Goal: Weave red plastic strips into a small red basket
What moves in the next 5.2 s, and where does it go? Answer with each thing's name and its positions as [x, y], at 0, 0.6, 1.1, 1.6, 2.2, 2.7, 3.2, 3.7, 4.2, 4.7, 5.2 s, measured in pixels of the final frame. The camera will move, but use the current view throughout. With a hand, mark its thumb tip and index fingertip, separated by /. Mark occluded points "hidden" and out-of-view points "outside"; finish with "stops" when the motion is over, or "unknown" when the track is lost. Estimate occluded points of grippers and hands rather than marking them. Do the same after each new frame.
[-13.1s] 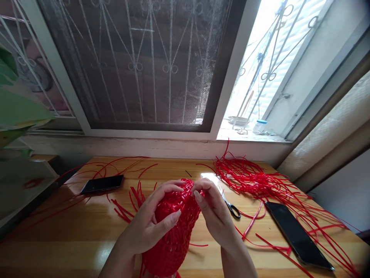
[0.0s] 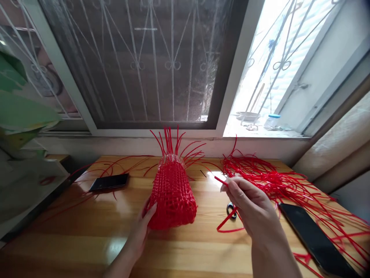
red woven basket: [172, 197] [181, 204] [176, 200] stops
long red plastic strip: [220, 229] outside outside outside [235, 275] [235, 275] [232, 275] [234, 276] outside [233, 277] [233, 276]
left hand: [156, 202]/[155, 195] [175, 231]/[179, 200] [173, 226]/[170, 200] [163, 221]/[167, 204] [169, 212]/[176, 193] [168, 209]/[175, 197] [168, 209]/[176, 200] [169, 207]/[176, 200] [170, 208]/[173, 198] [168, 209]/[175, 200] [169, 207]/[175, 201]
right hand: [225, 181]/[218, 191] [197, 207]/[200, 218] [196, 213]/[205, 224] [191, 222]/[194, 211] [189, 208]/[188, 192] [188, 209]/[188, 197] [189, 205]/[189, 198] [188, 207]/[188, 200] [188, 210]/[187, 201] stops

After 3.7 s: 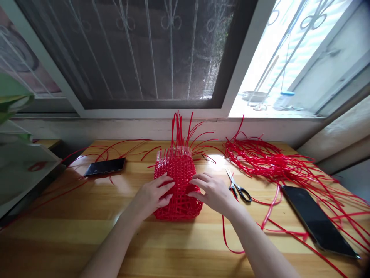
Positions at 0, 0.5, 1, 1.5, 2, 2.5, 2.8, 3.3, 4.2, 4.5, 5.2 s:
long red plastic strip: [232, 252] [234, 254] [232, 252] [231, 252] [229, 251] [230, 251] [232, 255] [233, 259] [225, 253] [225, 254] [228, 253]
left hand: [168, 192]/[175, 185] [169, 193]/[173, 183] [168, 194]/[175, 185] [168, 192]/[175, 185] [168, 192]/[174, 187] [160, 190]/[169, 184] [162, 197]/[162, 171] [178, 210]/[177, 175] [161, 198]/[167, 185] [158, 201]/[165, 184] [156, 199]/[166, 185]
right hand: [189, 191]/[189, 185] [188, 195]/[188, 186] [187, 194]/[186, 186] [186, 193]/[188, 186] [184, 193]/[188, 188] [188, 185]/[192, 183] [196, 174]/[199, 184] [196, 184]/[199, 191] [183, 200]/[182, 187] stops

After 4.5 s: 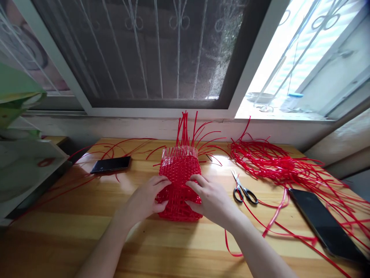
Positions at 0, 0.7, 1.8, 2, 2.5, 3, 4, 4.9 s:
long red plastic strip: [234, 256] [236, 254] [233, 253] [233, 252] [234, 254] [235, 254] [242, 274] [242, 273]
left hand: [164, 199]/[172, 183] [163, 198]/[172, 185] [164, 197]/[172, 186] [164, 197]/[171, 185] [163, 196]/[172, 186] [153, 192]/[163, 176] [188, 215]/[187, 182] [185, 204]/[186, 182]
right hand: [189, 200]/[185, 187] [188, 197]/[187, 188] [188, 197]/[188, 193] [188, 197]/[188, 192] [189, 195]/[187, 194] [189, 192]/[189, 185] [200, 195]/[201, 199] [201, 200]/[208, 201]

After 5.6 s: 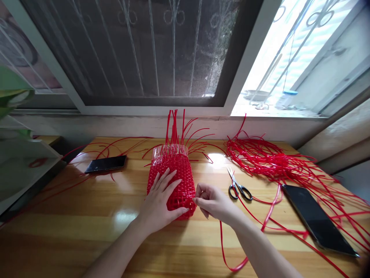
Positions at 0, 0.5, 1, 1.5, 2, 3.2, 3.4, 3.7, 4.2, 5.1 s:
long red plastic strip: [232, 269] [230, 271] [226, 276] [234, 277] [235, 277] [230, 266] [229, 265] [244, 238] [262, 241] [259, 240]
left hand: [183, 207]/[182, 180] [181, 205]/[184, 183] [173, 205]/[185, 187] [177, 205]/[185, 187] [178, 203]/[185, 187] [178, 198]/[178, 203] [177, 198]/[176, 205] [160, 178]/[159, 187] [160, 181]/[165, 187] [177, 200]/[180, 200]
right hand: [192, 201]/[197, 201] [193, 204]/[194, 202] [190, 203]/[195, 207] [193, 197]/[200, 202] [192, 196]/[198, 201] [193, 203]/[187, 203] [190, 205]/[186, 205] [199, 197]/[204, 210] [189, 198]/[182, 189] [193, 196]/[204, 201]

